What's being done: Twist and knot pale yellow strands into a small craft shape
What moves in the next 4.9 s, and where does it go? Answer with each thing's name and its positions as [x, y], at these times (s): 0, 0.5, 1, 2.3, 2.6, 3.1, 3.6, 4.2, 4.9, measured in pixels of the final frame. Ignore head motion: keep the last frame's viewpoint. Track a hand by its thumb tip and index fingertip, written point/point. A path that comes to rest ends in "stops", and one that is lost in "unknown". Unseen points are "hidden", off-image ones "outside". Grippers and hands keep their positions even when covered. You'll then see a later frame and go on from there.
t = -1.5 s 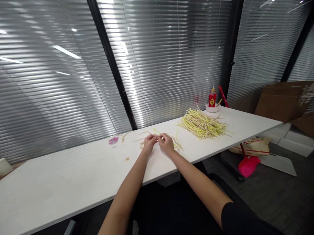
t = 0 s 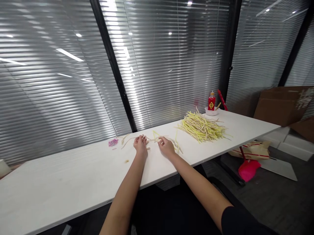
long pale strand: [143, 137] [141, 138] [148, 136] [158, 148] [158, 152] [158, 153] [163, 153] [163, 153] [157, 154]
left hand: [142, 135]/[140, 137] [142, 136]/[139, 135] [149, 135]/[147, 133] [159, 143]/[160, 144] [161, 142]/[162, 144] [161, 141]/[161, 144] [162, 143]/[163, 144] [161, 142]/[164, 142] [160, 141]/[161, 143]
right hand: [159, 143]/[158, 139] [159, 140]/[159, 139] [168, 134]/[167, 133] [168, 134]/[170, 134] [161, 138]/[161, 138] [161, 139]/[161, 138] [160, 139]/[159, 138] stops

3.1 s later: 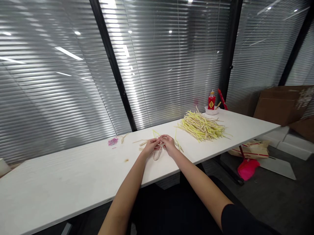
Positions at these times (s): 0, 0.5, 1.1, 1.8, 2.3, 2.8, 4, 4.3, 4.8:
long pale strand: [158, 152] [163, 152] [163, 152] [157, 153] [154, 152] [160, 143] [160, 145] [160, 145] [161, 151]
small bunch of beige strand pieces: [142, 146] [142, 146] [142, 146] [142, 146] [142, 146] [145, 144] [18, 189] stops
left hand: [160, 140]/[161, 143] [162, 142]/[163, 144] [161, 141]/[164, 141] [159, 140]/[161, 142] [160, 141]/[161, 144] [146, 142]/[144, 138] [63, 171]/[65, 169] [117, 144]/[117, 144] [164, 140]/[164, 145]
right hand: [161, 138]/[161, 137] [160, 138]/[159, 137] [159, 138]/[158, 138] [159, 138]/[158, 137] [159, 139]/[159, 138] [167, 134]/[168, 134] [167, 136]/[168, 136] [166, 136]/[167, 136] [162, 138]/[162, 138]

